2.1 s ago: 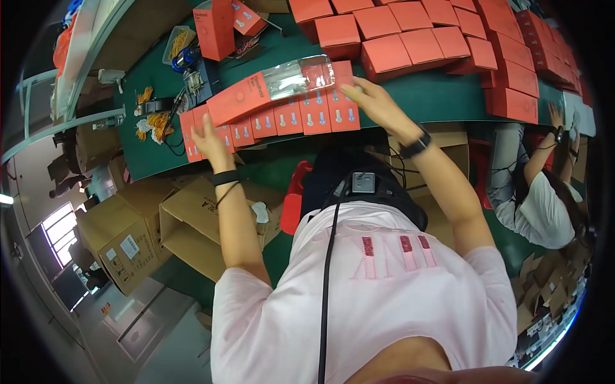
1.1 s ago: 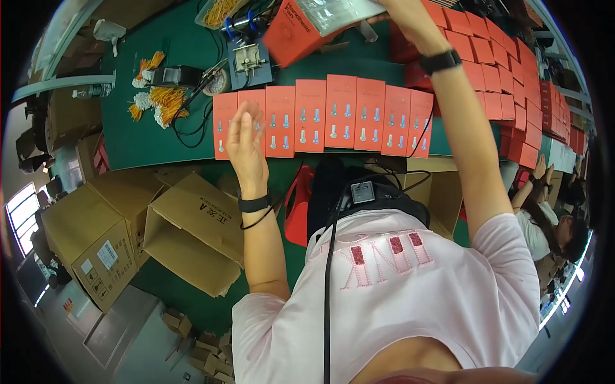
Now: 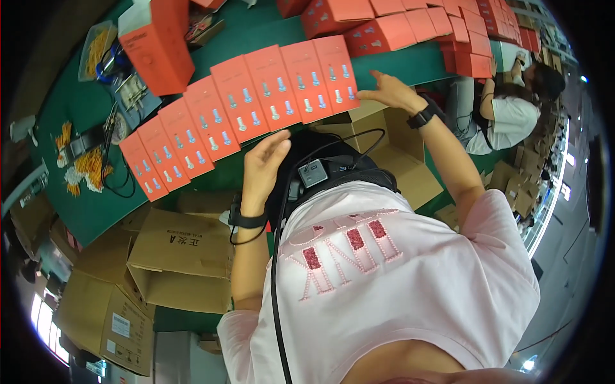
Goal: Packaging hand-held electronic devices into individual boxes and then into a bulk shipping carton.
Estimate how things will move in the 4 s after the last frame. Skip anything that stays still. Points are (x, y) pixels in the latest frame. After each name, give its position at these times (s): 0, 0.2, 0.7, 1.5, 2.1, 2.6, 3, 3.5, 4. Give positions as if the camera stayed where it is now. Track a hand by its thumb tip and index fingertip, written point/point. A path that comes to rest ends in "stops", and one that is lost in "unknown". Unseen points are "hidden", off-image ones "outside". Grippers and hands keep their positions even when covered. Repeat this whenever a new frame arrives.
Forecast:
red handheld fan box: (336, 73) (335, 74) (326, 72) (354, 77) (394, 78) (344, 129) (265, 182) (254, 162) (224, 147)
left hand: (289, 145)/(288, 135) (323, 129)/(315, 125) (325, 101)/(334, 100) (355, 106)/(354, 107) (377, 114)/(340, 75) (358, 144)/(370, 92) (313, 168)/(307, 128) (304, 160)/(293, 114) (278, 152)/(233, 111)
right hand: (356, 95)/(369, 72) (341, 86)/(342, 81) (344, 96)/(335, 93) (377, 105)/(371, 84) (395, 95)/(398, 51) (382, 124)/(362, 70) (326, 147)/(302, 103) (316, 126)/(288, 94) (318, 107)/(274, 105)

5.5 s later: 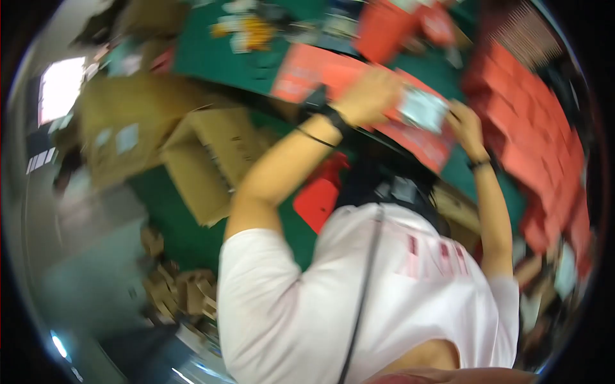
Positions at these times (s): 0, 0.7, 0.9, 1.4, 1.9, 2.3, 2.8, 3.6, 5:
clear plastic tray: (423, 109) (438, 119) stops
gray handheld fan: (421, 109) (414, 113) (416, 108) (407, 84) (399, 94) (430, 119) (441, 142) (452, 155) (472, 173)
white protective sleeve: (421, 109) (414, 113) (416, 108) (408, 82) (417, 100) (429, 118) (430, 111) (432, 101) (475, 141)
left hand: (386, 113)/(405, 84) (397, 123)/(411, 88) (397, 123)/(410, 89) (423, 100)/(411, 59) (363, 52)/(395, 61) (401, 66)/(424, 78) (364, 56)/(404, 69) (398, 57)/(421, 63) (499, 100)/(498, 99)
right hand: (448, 114)/(448, 112) (433, 117)/(435, 108) (430, 109)/(432, 106) (452, 102)/(448, 93) (465, 142)/(463, 129) (437, 160)/(433, 148) (451, 171)/(441, 156) (460, 187)/(450, 160) (467, 210)/(465, 170)

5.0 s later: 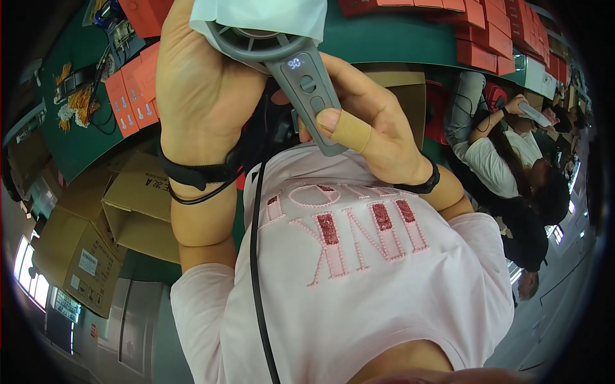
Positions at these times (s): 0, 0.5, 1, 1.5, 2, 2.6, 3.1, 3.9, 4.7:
gray handheld fan: (288, 60) (289, 62) (322, 78) (380, 90) (444, 115) (493, 106) (498, 124) (484, 110) (470, 100)
white protective sleeve: (259, 14) (260, 16) (309, 19) (372, 28) (446, 68) (510, 74) (520, 101) (504, 82) (486, 69)
left hand: outside outside outside outside (454, 35)/(454, 53) (511, 69)/(507, 75) (526, 93)/(520, 100) (508, 73)/(503, 80) (488, 62)/(484, 70)
right hand: (324, 114)/(293, 57) (324, 121)/(294, 60) (348, 79)/(306, 89) (416, 111)/(367, 90) (461, 145)/(438, 120) (488, 140)/(486, 117) (488, 148)/(488, 125) (484, 131)/(473, 114) (473, 121)/(460, 107)

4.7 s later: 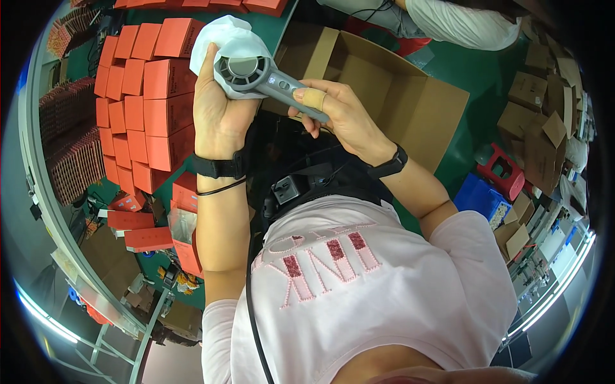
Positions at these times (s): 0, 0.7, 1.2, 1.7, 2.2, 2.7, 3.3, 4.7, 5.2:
gray handheld fan: (269, 83) (280, 70) (278, 76) (276, 83) (271, 87) (294, 75) (287, 102) (257, 247) (187, 228)
white protective sleeve: (227, 41) (212, 55) (213, 64) (213, 68) (228, 68) (240, 52) (233, 86) (261, 248) (187, 228)
left hand: (208, 47)/(233, 39) (199, 52)/(213, 39) (221, 61)/(228, 47) (216, 64)/(225, 53) (215, 65)/(223, 54) (255, 70)/(254, 53) (240, 95)/(257, 77) (242, 256)/(228, 250) (207, 245)/(172, 244)

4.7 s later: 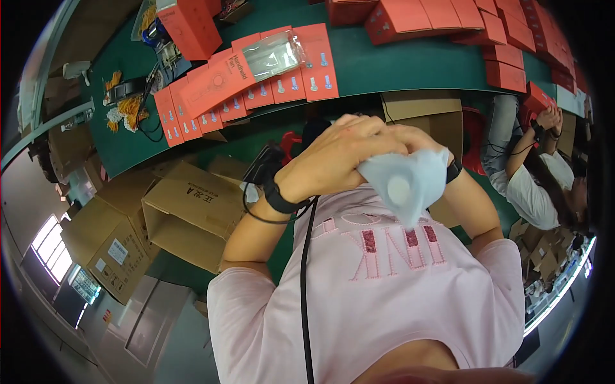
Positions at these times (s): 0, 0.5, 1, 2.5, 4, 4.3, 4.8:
red handheld fan box: (217, 84) (217, 84) (222, 86) (228, 88) (252, 77) (282, 58) (292, 55)
clear plastic tray: (274, 55) (274, 55) (274, 55) (286, 64) (247, 55) (279, 49) hidden
gray handheld fan: (399, 178) (289, 65) (263, 59) (292, 69) (249, 57) (280, 51) hidden
white protective sleeve: (406, 182) (289, 65) (263, 59) (295, 69) (249, 57) (280, 51) hidden
left hand: (378, 169)/(401, 154) (265, 103)/(241, 53) (262, 90)/(242, 49) (293, 89)/(290, 44) (279, 89)/(239, 39) (307, 74)/(265, 25) (316, 80)/(275, 48)
right hand: (391, 139)/(367, 138) (319, 86)/(293, 50) (251, 51)/(253, 34) (291, 78)/(302, 66) (282, 102)/(277, 45) (309, 71)/(301, 32) (274, 85)/(286, 19)

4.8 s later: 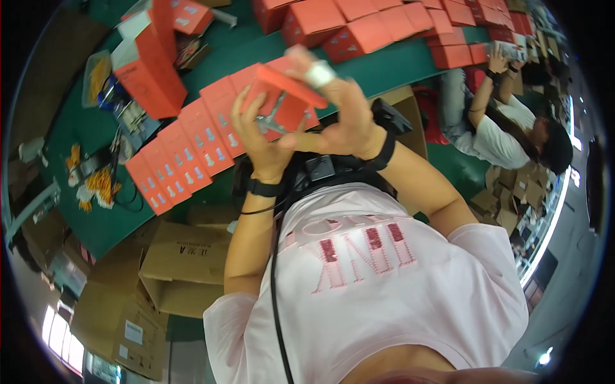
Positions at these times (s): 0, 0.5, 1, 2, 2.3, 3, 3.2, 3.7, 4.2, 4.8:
red handheld fan box: (283, 99) (274, 90) (277, 91) (308, 50) (301, 52) (295, 53) (304, 50) (307, 50) (302, 73) (392, 95)
row of red boxes: (394, 26) (394, 26) (394, 26) (394, 26) (394, 26) (394, 26) (399, 26) (389, 22) (402, 47) (440, 153)
left hand: (303, 117)/(262, 93) (299, 111)/(252, 85) (305, 111)/(257, 89) (313, 82)/(298, 68) (294, 49)/(276, 56) (315, 37)/(292, 50) (325, 41)/(302, 52) (324, 40)/(308, 51) (316, 66)/(312, 94) (405, 118)/(392, 100)
right hand: (280, 134)/(290, 68) (284, 114)/(277, 77) (277, 134)/(269, 86) (329, 68)/(317, 44) (435, 57)/(435, 50) (429, 12)/(422, 15) (431, 13)/(419, 8) (438, 10)/(427, 4) (437, 50)/(425, 51) (447, 188)/(441, 180)

